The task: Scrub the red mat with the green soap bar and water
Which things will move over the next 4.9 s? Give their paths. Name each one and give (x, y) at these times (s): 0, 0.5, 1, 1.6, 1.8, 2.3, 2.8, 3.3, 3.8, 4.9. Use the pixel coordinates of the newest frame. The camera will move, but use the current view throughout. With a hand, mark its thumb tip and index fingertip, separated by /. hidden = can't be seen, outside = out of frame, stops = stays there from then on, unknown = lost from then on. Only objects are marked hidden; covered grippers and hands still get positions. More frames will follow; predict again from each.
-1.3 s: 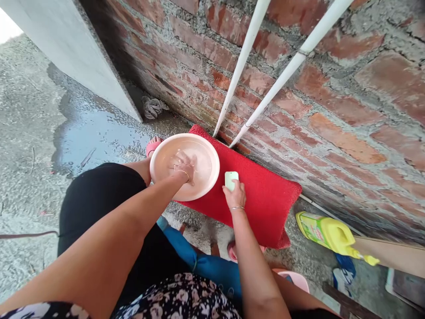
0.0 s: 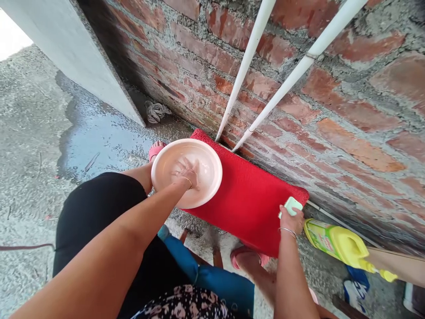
pale green soap bar: (292, 208) (236, 159) (313, 218) (236, 208) (276, 232) (233, 217) (283, 251) (202, 213) (276, 247) hidden
right hand: (278, 202)/(288, 204) (231, 166)/(237, 160) (300, 212)/(310, 215) (230, 216)/(236, 210) (266, 235)/(275, 233) (230, 227)/(236, 220) (270, 246)/(280, 249) (204, 225)/(207, 216) (265, 251)/(274, 250) unknown

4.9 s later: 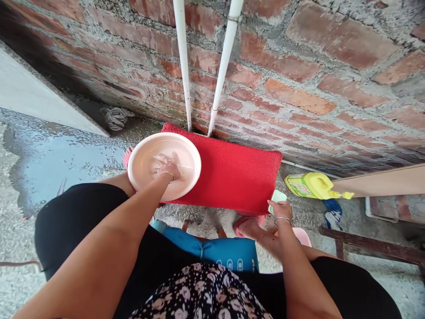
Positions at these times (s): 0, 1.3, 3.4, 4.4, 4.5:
pale green soap bar: hidden (271, 188) (274, 178) (283, 178) (282, 176)

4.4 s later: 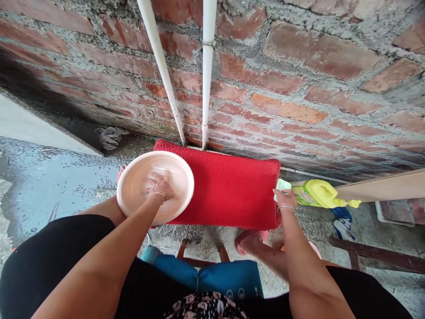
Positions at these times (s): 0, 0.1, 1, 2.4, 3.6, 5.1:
pale green soap bar: (283, 189) (282, 187) (268, 173) (278, 180) (263, 197) (279, 226)
right hand: (274, 189)/(281, 192) (273, 187)/(280, 190) (260, 176)/(267, 176) (267, 182)/(273, 185) (255, 201)/(261, 202) (272, 233)/(279, 230)

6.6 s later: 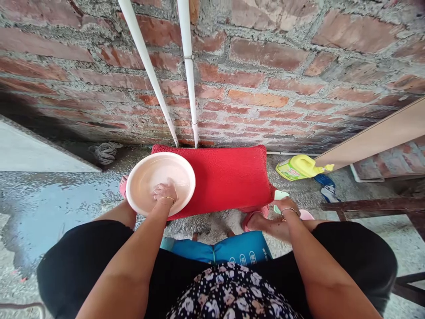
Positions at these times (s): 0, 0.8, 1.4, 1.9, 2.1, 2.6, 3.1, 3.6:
pale green soap bar: (280, 199) (218, 180) (250, 182) (202, 178) (231, 175) (247, 175) (204, 175) (277, 182)
right hand: (270, 200)/(277, 200) (217, 190)/(220, 184) (243, 186)/(249, 186) (200, 187)/(203, 181) (227, 183)/(231, 179) (240, 179)/(246, 179) (202, 185)/(206, 180) (268, 183)/(274, 184)

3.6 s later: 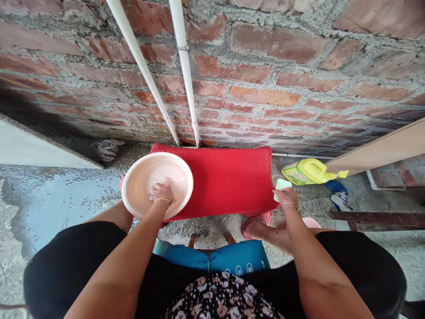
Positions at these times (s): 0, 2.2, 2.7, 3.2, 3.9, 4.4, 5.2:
pale green soap bar: (282, 188) (237, 180) (220, 186) (201, 192) (250, 189) (204, 181) (221, 195)
right hand: (272, 188)/(279, 190) (233, 188)/(239, 183) unknown

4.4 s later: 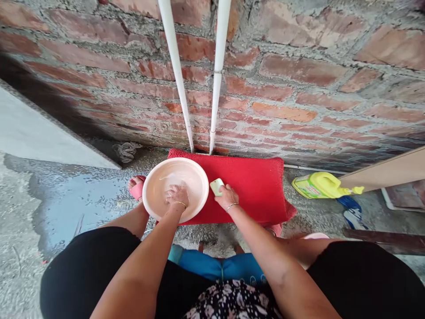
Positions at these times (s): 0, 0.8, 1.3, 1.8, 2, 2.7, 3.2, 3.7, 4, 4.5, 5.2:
pale green soap bar: (218, 187) (235, 202) (237, 202) (286, 212) (259, 203) (241, 203) (280, 207) (217, 196) (266, 197) (277, 199) (257, 189)
right hand: (215, 197)/(219, 192) (228, 206)/(235, 206) (236, 214)/(239, 208) (279, 214)/(285, 216) (254, 209)/(260, 209) (239, 214)/(243, 207) (272, 210)/(278, 212) (218, 208)/(220, 199) (262, 203)/(268, 201) (268, 201)/(275, 205) (254, 198)/(259, 195)

